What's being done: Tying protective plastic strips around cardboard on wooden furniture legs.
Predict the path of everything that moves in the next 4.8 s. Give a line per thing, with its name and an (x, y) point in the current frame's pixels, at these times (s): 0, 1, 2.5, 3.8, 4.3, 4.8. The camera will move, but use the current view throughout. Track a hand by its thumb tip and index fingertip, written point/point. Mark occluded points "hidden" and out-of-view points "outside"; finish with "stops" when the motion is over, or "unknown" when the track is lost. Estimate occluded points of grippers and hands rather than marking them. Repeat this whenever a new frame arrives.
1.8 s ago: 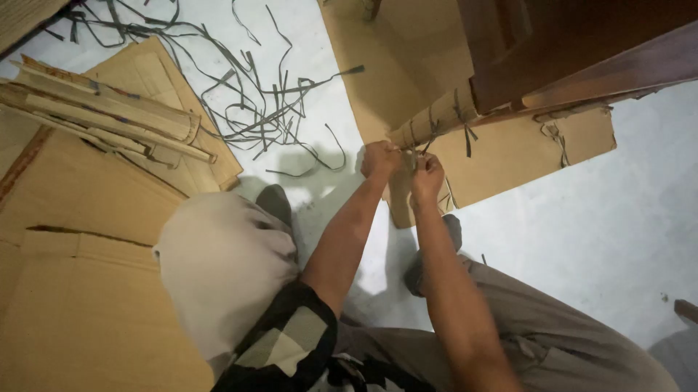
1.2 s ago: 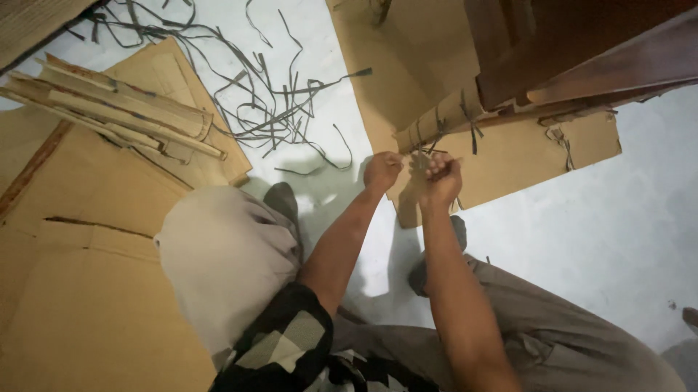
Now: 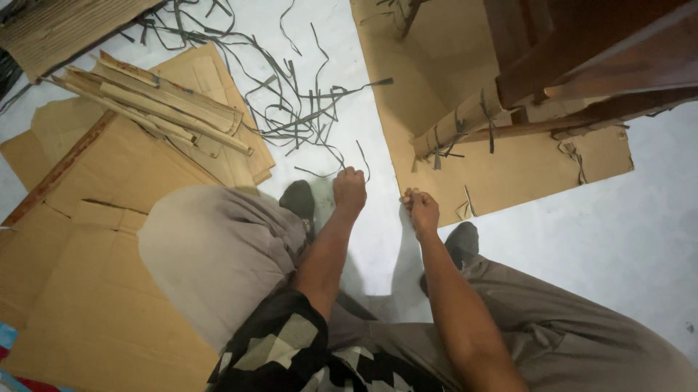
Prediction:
black plastic strip: (365, 174) (403, 181) (422, 179) (420, 167) (426, 173) (422, 174)
left hand: (356, 182)/(358, 179) (392, 166)/(390, 162) (404, 158)/(402, 155) (407, 170)/(408, 170) (419, 182)/(417, 180) (411, 185)/(410, 182)
right hand: (414, 191)/(408, 197) (420, 191)/(419, 196) (427, 169)/(431, 151) (432, 185)/(430, 187) (419, 194)/(417, 195) (428, 190)/(428, 191)

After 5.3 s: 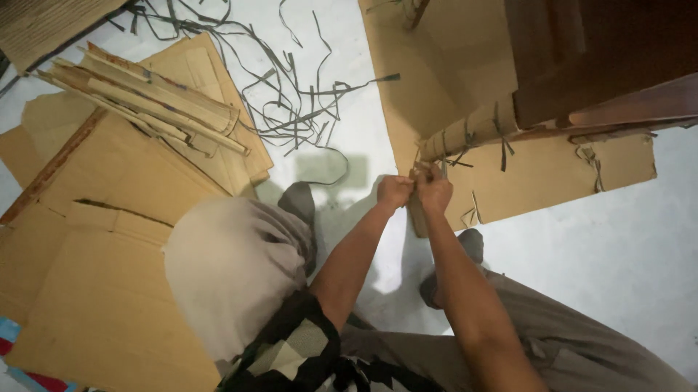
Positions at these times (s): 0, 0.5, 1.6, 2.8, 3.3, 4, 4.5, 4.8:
left hand: (410, 185)/(411, 185) (411, 172)/(418, 166) (410, 160)/(414, 159) (393, 151)/(391, 149) (393, 157)/(394, 156) (414, 180)/(420, 176) (417, 182)/(420, 179) (415, 177)/(417, 173)
right hand: (419, 173)/(429, 166) (424, 179)/(421, 173) (424, 168)/(424, 172) (438, 165)/(444, 170) (439, 180)/(443, 184) (429, 181)/(424, 181) (432, 170)/(432, 166) (430, 173)/(429, 166)

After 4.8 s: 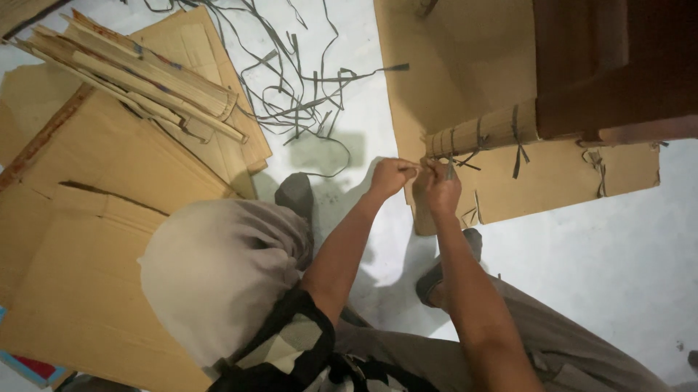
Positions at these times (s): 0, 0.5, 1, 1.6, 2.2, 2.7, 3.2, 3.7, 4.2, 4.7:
black plastic strip: (423, 163) (422, 160) (425, 158) (425, 157) (425, 158) (422, 158) (420, 156) (428, 153) (432, 151) (436, 142)
small metal snips: (449, 170) (445, 170) (443, 168) (446, 168) (446, 168) (438, 169) (434, 168) (449, 161) (472, 165) hidden
left hand: (414, 173)/(417, 169) (412, 156)/(416, 156) (419, 160)/(419, 163) (422, 157)/(417, 157) (418, 165)/(422, 160) (411, 152)/(413, 151) (408, 150)/(407, 153) (409, 155)/(411, 152) (408, 149)/(412, 145) (456, 151)/(437, 119)
right hand: (430, 169)/(429, 163) (424, 166)/(426, 163) (425, 162)/(430, 168) (427, 165)/(427, 162) (427, 167)/(425, 163) (431, 164)/(433, 169) (431, 159)/(431, 165) (449, 157)/(448, 156) (476, 155)/(479, 148) (513, 167)/(513, 158)

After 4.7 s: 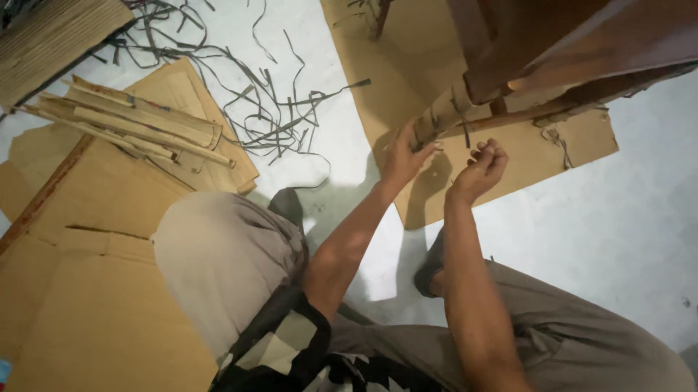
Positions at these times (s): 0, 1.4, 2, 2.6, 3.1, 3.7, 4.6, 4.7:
wooden chair: (562, 49) (501, 87) (497, 71) (521, 51) (529, 51) (524, 67) (497, 63) (498, 64)
large flat cardboard sheet: (458, 98) (440, 153) (436, 131) (458, 111) (448, 105) (445, 125) (421, 119) (424, 121)
dark folded cloth block: hidden hidden (470, 100) (484, 85) (482, 88) (485, 113) (465, 111) (464, 110)
left hand: (436, 142)/(414, 116) (464, 102)/(431, 52) (446, 69)/(419, 71) (434, 16)/(428, 14) outside outside outside outside
right hand: (491, 149)/(490, 141) (632, 75)/(638, 80) (643, 89)/(634, 75) (665, 95)/(649, 77) (645, 111)/(635, 94) (617, 150)/(611, 132) (540, 157)/(563, 150) (548, 156)/(561, 142)

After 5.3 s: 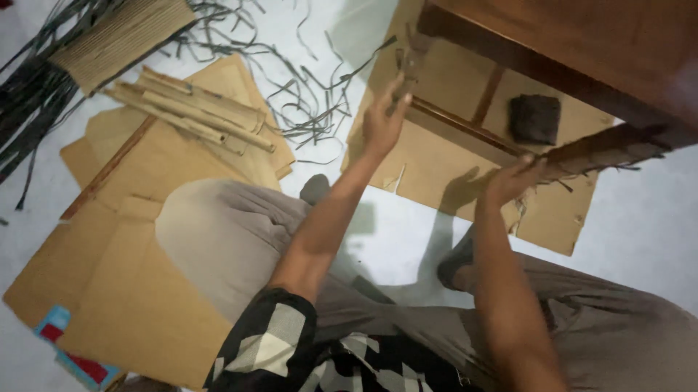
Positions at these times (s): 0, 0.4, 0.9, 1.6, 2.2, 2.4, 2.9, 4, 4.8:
folded cardboard strip: (199, 114) (199, 114) (185, 129) (221, 151) (345, 171) (375, 191) (446, 183) (516, 170) (510, 173)
left hand: (407, 101)/(400, 80) (317, 138)/(312, 129) (270, 158)/(248, 156) (314, 179)/(312, 174) (370, 180)/(360, 179) (351, 167)/(348, 178) (412, 159)/(403, 166) (460, 165)/(455, 160) (455, 156)/(450, 164)
right hand: (531, 151)/(550, 154) (404, 167)/(412, 167) (385, 184)/(389, 179) (365, 175)/(364, 174) (399, 182)/(395, 178) (431, 201)/(425, 202) (505, 207)/(492, 217) (555, 204)/(549, 215) (541, 199)/(527, 204)

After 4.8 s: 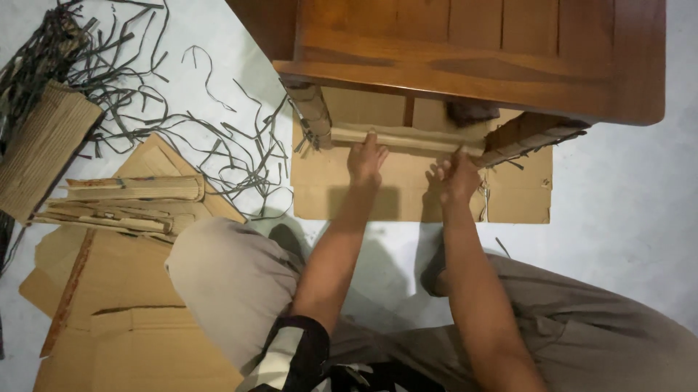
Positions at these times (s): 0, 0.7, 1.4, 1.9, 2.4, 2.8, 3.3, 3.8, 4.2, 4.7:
folded cardboard strip: (407, 138) (405, 139) (387, 137) (387, 137) (387, 137) (387, 137) (387, 137) (387, 137) (387, 137) (397, 149)
black plastic strip: (290, 205) (290, 205) (290, 205) (272, 210) (343, 178) (377, 194) (380, 188) (397, 189) (407, 180) (439, 189)
left hand: (372, 134)/(374, 142) (375, 137)/(370, 144) (310, 185)/(304, 179) (290, 203)/(283, 200) (355, 196)/(352, 195) (371, 210)/(367, 210) (363, 196)/(363, 194) (378, 175)/(383, 169) (406, 181)/(407, 178) (430, 162)/(435, 150)
right hand: (464, 149)/(456, 157) (461, 141)/(453, 153) (392, 162)/(385, 173) (355, 190)/(358, 193) (364, 172)/(360, 175) (394, 164)/(393, 166) (431, 156)/(430, 158) (463, 188)/(474, 187) (415, 173)/(407, 177) (440, 196)/(439, 202)

